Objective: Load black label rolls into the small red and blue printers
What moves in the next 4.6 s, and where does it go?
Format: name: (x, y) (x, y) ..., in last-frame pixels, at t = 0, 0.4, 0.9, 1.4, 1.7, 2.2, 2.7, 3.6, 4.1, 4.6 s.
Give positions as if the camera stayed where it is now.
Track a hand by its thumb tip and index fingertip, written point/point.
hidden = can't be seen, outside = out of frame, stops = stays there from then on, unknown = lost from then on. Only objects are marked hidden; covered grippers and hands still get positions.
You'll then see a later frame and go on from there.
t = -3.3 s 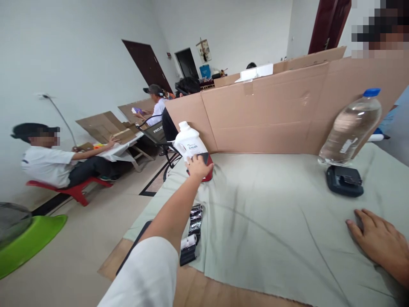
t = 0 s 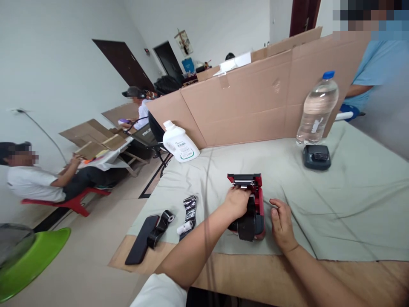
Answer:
black label roll with long tail: (190, 207) (190, 207) (190, 207) (190, 207) (191, 207) (186, 195) (242, 218) (246, 218) (244, 226) (244, 223)
black label roll with long tail: (247, 218) (247, 213) (207, 218) (176, 219) (178, 213) stops
left hand: (245, 203)/(251, 196) (247, 206)/(250, 199) (205, 211)/(210, 202) (180, 208)/(183, 197) (188, 204)/(194, 195) (185, 198)/(195, 188) (242, 212)/(249, 200) (235, 188)/(237, 176) (233, 220)/(240, 207) (231, 219)/(239, 208)
right hand: (274, 210)/(270, 202) (272, 209)/(269, 202) (270, 209)/(267, 203) (267, 210)/(265, 203) (266, 210)/(264, 203) (266, 209)/(264, 204) (268, 209)/(265, 204) (255, 236)/(243, 230) (254, 233)/(247, 223) (248, 231)/(251, 216)

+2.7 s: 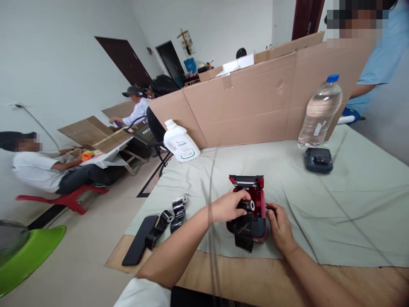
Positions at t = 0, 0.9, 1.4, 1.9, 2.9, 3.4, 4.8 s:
red and black label printer: (252, 210) (248, 207) (247, 207) (247, 208) (241, 205) hidden (196, 160)
black label roll with long tail: (244, 220) (248, 220) (246, 228) (246, 225) (236, 216) hidden hidden
left hand: (244, 214)/(251, 202) (237, 190)/(239, 177) (235, 222)/(242, 209) (233, 221)/(240, 210) (222, 210)/(227, 200) unknown
right hand: (270, 211)/(266, 206) (256, 239)/(245, 233) (255, 236)/(249, 225) (250, 233)/(254, 218) (262, 219)/(261, 203) (257, 222)/(256, 207) (296, 166)/(305, 157)

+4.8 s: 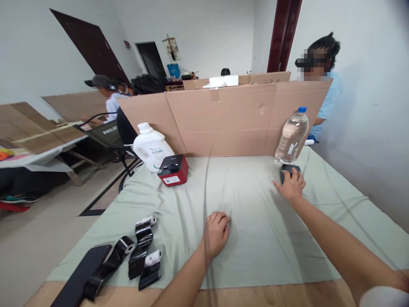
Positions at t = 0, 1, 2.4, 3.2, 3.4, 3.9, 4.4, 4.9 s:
dark blue label printer: (289, 174) (220, 228) (235, 238) (232, 231) (233, 232) (237, 234) stops
short glossy black label roll: hidden hidden (232, 236) (232, 236) (232, 236) (238, 239) (181, 246) (165, 256)
left hand: (226, 226)/(232, 221) (222, 233)/(215, 206) (227, 237)/(228, 213) (220, 223)/(224, 216) (223, 221)/(229, 218) (236, 229)/(238, 226) (183, 239)/(185, 232) (145, 268)/(157, 240)
right hand: (274, 181)/(282, 173) (230, 254)/(227, 236) (249, 220)/(248, 219) (245, 221)/(240, 213) (246, 220)/(241, 214) stops

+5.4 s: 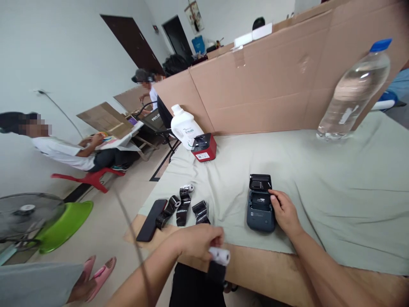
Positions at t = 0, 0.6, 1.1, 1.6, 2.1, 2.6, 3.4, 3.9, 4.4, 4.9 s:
dark blue label printer: (261, 206) (261, 206) (261, 206) (259, 204) (260, 210) (260, 211) (250, 204) (272, 183) (332, 152) (334, 152)
white-cored label roll with short black tail: (219, 262) (261, 204) (263, 203) (260, 204) hidden hidden hidden hidden hidden hidden
left hand: (207, 257)/(217, 245) (254, 204)/(259, 199) (256, 202)/(261, 201) (252, 189)/(254, 175) (250, 208)/(256, 201) (250, 204)/(250, 190) (243, 197)/(241, 186) (245, 195)/(244, 191) (252, 204)/(254, 205) (214, 142)/(207, 140)
right hand: (272, 196)/(268, 191) (272, 196)/(268, 192) (269, 206)/(264, 202) (264, 214)/(260, 214) (266, 210)/(266, 214) (265, 204)/(267, 194) (264, 202)/(261, 193) (283, 182)/(281, 178) (347, 153)/(341, 158) (331, 189)/(330, 185)

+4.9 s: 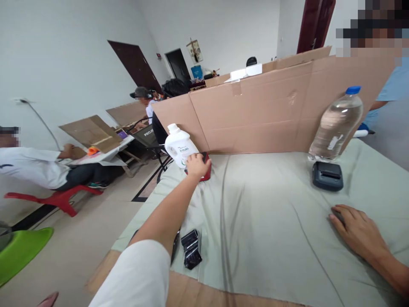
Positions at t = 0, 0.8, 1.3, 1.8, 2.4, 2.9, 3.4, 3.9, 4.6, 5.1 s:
red and black label printer: (204, 167) (232, 177) (260, 229) (264, 252) (259, 255) (257, 247) (258, 246) (258, 246) (260, 243) (256, 242)
black label roll with long tail: hidden hidden hidden hidden hidden hidden hidden hidden (258, 243) (231, 257)
left hand: (210, 162)/(203, 160) (235, 177)/(223, 175) (282, 255)/(261, 250) (268, 299)/(267, 274) (239, 248)/(238, 224) (239, 244)/(235, 225) (239, 232)/(238, 228) (241, 234)/(240, 230) (272, 229)/(273, 219) (232, 251)/(236, 231)
right hand: (331, 216)/(329, 210) (333, 215)/(332, 209) (336, 216)/(333, 210) (335, 225)/(334, 214) (274, 275)/(272, 249) (260, 293)/(261, 272) (264, 290)/(264, 277) (265, 291)/(264, 273) (267, 290)/(265, 270) (267, 286)/(277, 267)

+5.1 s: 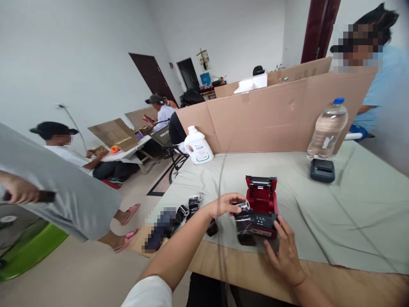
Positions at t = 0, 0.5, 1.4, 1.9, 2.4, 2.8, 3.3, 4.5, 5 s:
red and black label printer: (261, 209) (259, 210) (260, 210) (261, 209) (260, 207) (260, 209) (260, 206) (248, 198) (206, 164)
black label roll with long tail: (181, 213) (188, 222) (209, 250) (264, 213) (260, 212) (258, 217) hidden hidden hidden
black label roll with long tail: (243, 217) (192, 215) (193, 209) stops
left hand: (244, 212)/(246, 203) (206, 190)/(206, 187) (196, 253)/(208, 242) (262, 209)/(265, 203) (264, 201)/(268, 200) (254, 189)/(257, 181) (253, 215)/(257, 206) (230, 191)/(236, 190) (196, 163)/(201, 165)
right hand: (268, 239)/(275, 222) (266, 238)/(273, 221) (267, 237)/(272, 221) (268, 238)/(276, 221) (265, 225)/(262, 215) (261, 232)/(255, 222) (256, 227)/(261, 208) (274, 220)/(273, 209) (269, 220)/(270, 212)

